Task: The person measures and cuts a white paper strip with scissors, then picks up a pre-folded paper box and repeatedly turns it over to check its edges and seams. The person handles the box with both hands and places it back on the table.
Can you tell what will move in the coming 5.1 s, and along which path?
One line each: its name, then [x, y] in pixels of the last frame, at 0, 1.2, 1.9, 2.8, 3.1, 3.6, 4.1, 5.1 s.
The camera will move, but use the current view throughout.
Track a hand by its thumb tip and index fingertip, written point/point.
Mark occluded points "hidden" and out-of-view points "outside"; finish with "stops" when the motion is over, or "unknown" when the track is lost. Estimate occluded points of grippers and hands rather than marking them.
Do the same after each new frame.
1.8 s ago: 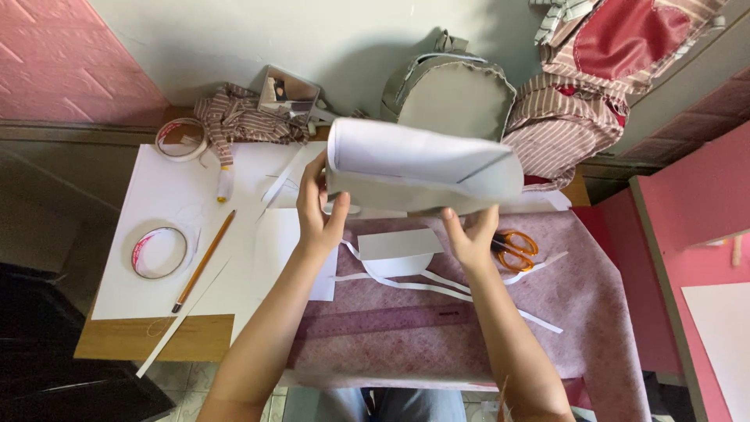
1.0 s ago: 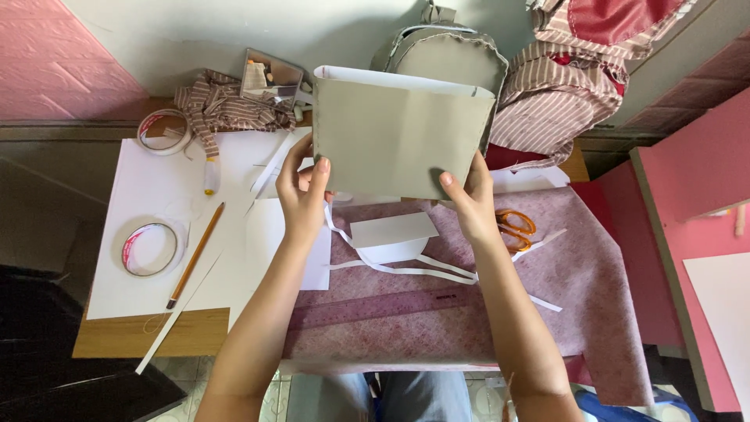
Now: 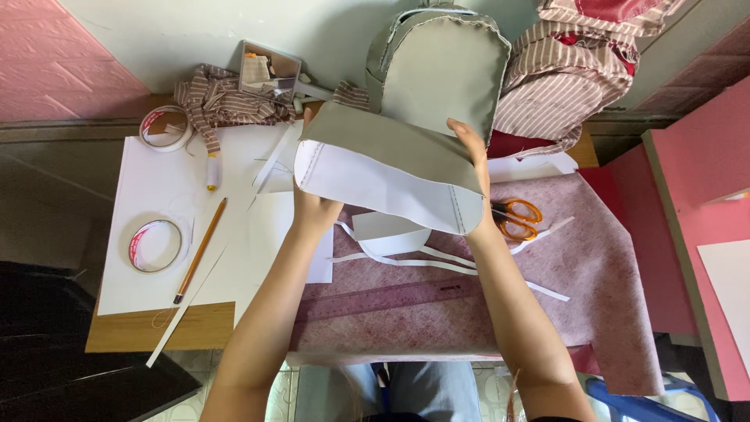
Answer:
gray paper box with white lining: [391, 166] [358, 191] [402, 163] [420, 112] [423, 109] [421, 109] [386, 125] [379, 133]
left hand: [338, 175]/[304, 126] [308, 154]/[299, 132] [309, 187]/[305, 111] [343, 162]/[328, 127] [343, 163]/[331, 126] [342, 165]/[328, 126] [346, 158]/[306, 122] [340, 157]/[299, 124]
right hand: [459, 168]/[456, 130] [420, 217]/[405, 204] [459, 160]/[471, 145] [472, 151]/[473, 128] [484, 146]/[476, 124] [478, 150]/[472, 129] [443, 166]/[454, 132] [427, 176]/[442, 134]

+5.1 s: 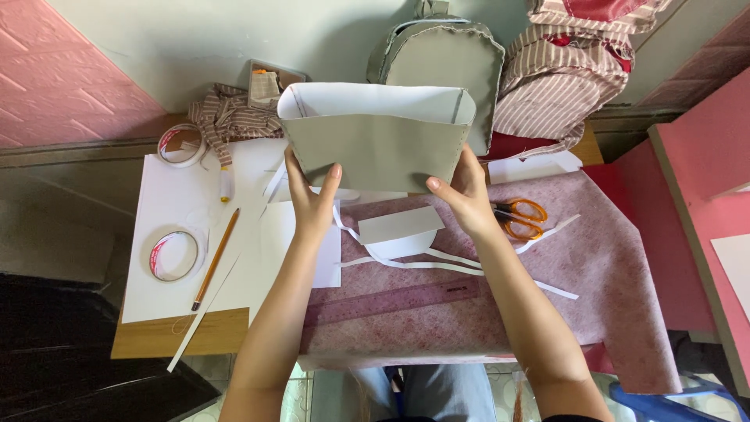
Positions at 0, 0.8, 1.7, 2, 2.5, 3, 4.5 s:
gray paper box with white lining: [377, 138] [388, 132] [411, 135] [420, 124] stops
left hand: [341, 164]/[302, 134] [325, 160]/[311, 131] [334, 168]/[331, 135] [322, 163]/[332, 137] [338, 165]/[335, 135] [342, 164]/[334, 137] [333, 161]/[334, 136]
right hand: [425, 177]/[438, 136] [435, 165]/[445, 128] [443, 154]/[472, 130] [453, 140]/[478, 132] [454, 144]/[486, 131] stops

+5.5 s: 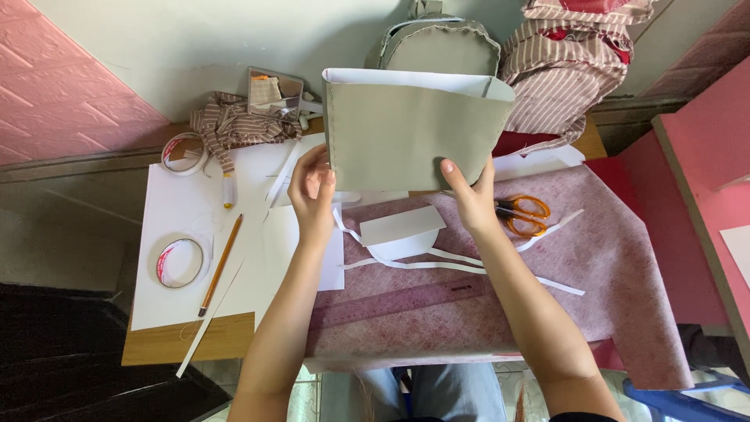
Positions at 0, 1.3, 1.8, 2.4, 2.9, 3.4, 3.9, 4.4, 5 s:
gray paper box with white lining: [415, 131] [412, 133] [415, 130] [431, 119] [436, 116] stops
left hand: [333, 165]/[325, 144] [330, 166]/[328, 145] [329, 166]/[330, 144] [340, 165]/[339, 160] [342, 166]/[343, 164] stops
right hand: [443, 155]/[475, 127] [438, 156]/[475, 124] [441, 151]/[473, 125] [455, 146]/[493, 123] [459, 145]/[503, 119] [459, 145]/[501, 118] [458, 142]/[501, 118] [462, 143]/[504, 121] [460, 142]/[493, 125]

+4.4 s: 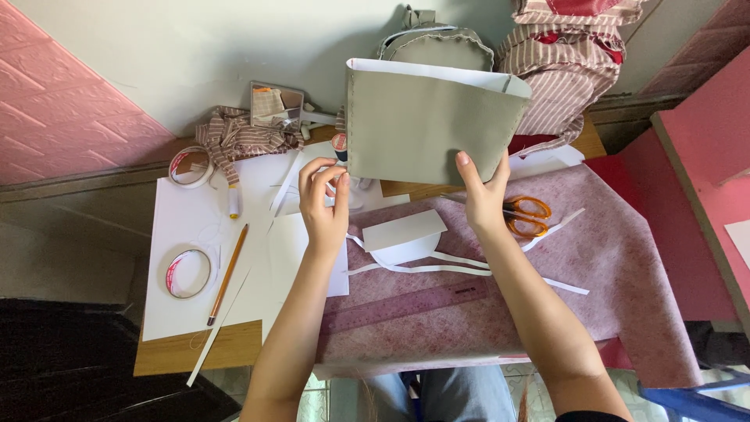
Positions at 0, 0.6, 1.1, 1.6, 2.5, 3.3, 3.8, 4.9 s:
right hand: [457, 148]/[497, 124] [454, 147]/[486, 129] [449, 147]/[472, 135] [454, 146]/[481, 132] [456, 143]/[492, 128] [460, 148]/[486, 134] [461, 146]/[490, 133] [465, 147]/[500, 134]

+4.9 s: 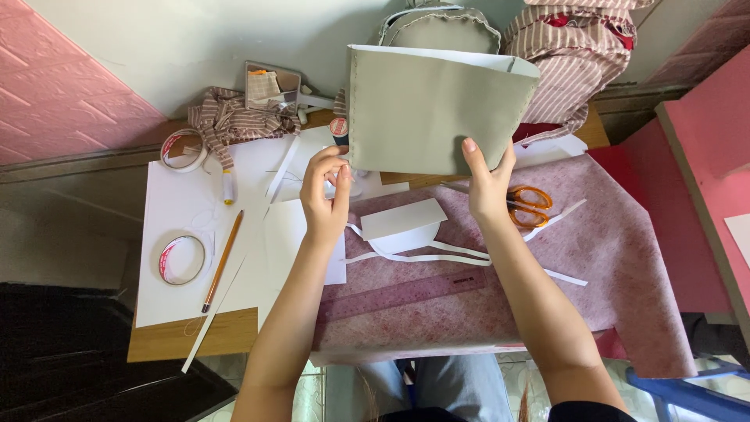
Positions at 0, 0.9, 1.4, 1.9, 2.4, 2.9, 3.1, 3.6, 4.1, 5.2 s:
gray paper box with white lining: [436, 111] [436, 113] [426, 120] [424, 123] [422, 124] [421, 125] [419, 125] [415, 129] [410, 130] [406, 133]
left hand: [342, 167]/[344, 166] [348, 165]/[339, 132] [357, 176]/[346, 131] [359, 184]/[346, 137] [348, 174]/[341, 135] [352, 174]/[341, 138] [352, 176]/[343, 140] [339, 170]/[340, 146] [339, 166]/[337, 151] [332, 165]/[334, 152]
right hand: [469, 133]/[505, 120] [470, 131]/[496, 117] [465, 131]/[484, 121] [462, 132]/[485, 123] [460, 134]/[482, 121] [457, 136]/[484, 122] [458, 136]/[487, 121] [453, 139]/[478, 120] [441, 142]/[473, 119] [436, 147]/[459, 127]

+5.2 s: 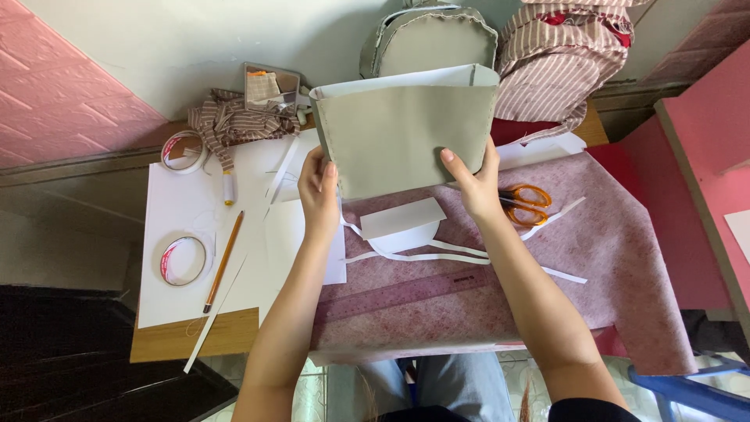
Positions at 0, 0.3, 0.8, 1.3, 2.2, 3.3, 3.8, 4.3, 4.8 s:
gray paper box with white lining: [405, 131] [403, 133] [394, 139] [385, 145] [378, 154] [369, 128] stops
left hand: [332, 164]/[334, 151] [332, 164]/[331, 151] [328, 160]/[325, 141] [310, 156]/[321, 137] [303, 159]/[309, 137] [311, 155]/[299, 144] [312, 149]/[300, 140] [318, 149]/[307, 135] [321, 153]/[305, 138]
right hand: [436, 145]/[458, 124] [437, 146]/[456, 132] [432, 154]/[450, 125] [426, 160]/[439, 131] [417, 166]/[431, 143] [458, 145]/[430, 126] [452, 152]/[433, 134] [448, 162]/[432, 139] [436, 163]/[428, 141]

